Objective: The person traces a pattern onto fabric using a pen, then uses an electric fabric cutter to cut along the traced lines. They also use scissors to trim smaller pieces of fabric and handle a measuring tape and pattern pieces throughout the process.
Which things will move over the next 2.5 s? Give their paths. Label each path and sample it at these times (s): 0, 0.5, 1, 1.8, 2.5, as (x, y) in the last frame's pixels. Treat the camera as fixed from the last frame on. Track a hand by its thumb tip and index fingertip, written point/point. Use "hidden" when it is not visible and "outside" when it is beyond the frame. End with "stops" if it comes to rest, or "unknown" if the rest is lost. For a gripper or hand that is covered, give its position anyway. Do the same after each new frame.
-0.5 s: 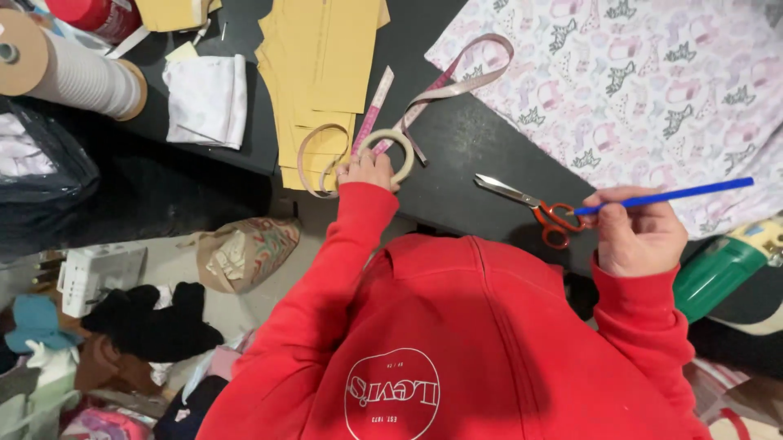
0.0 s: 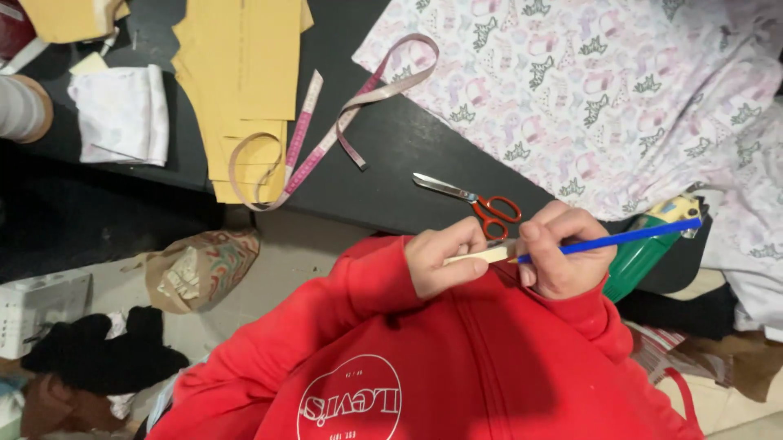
left hand: (483, 263)/(474, 257) (492, 264)/(491, 262) (493, 262)/(481, 261) stops

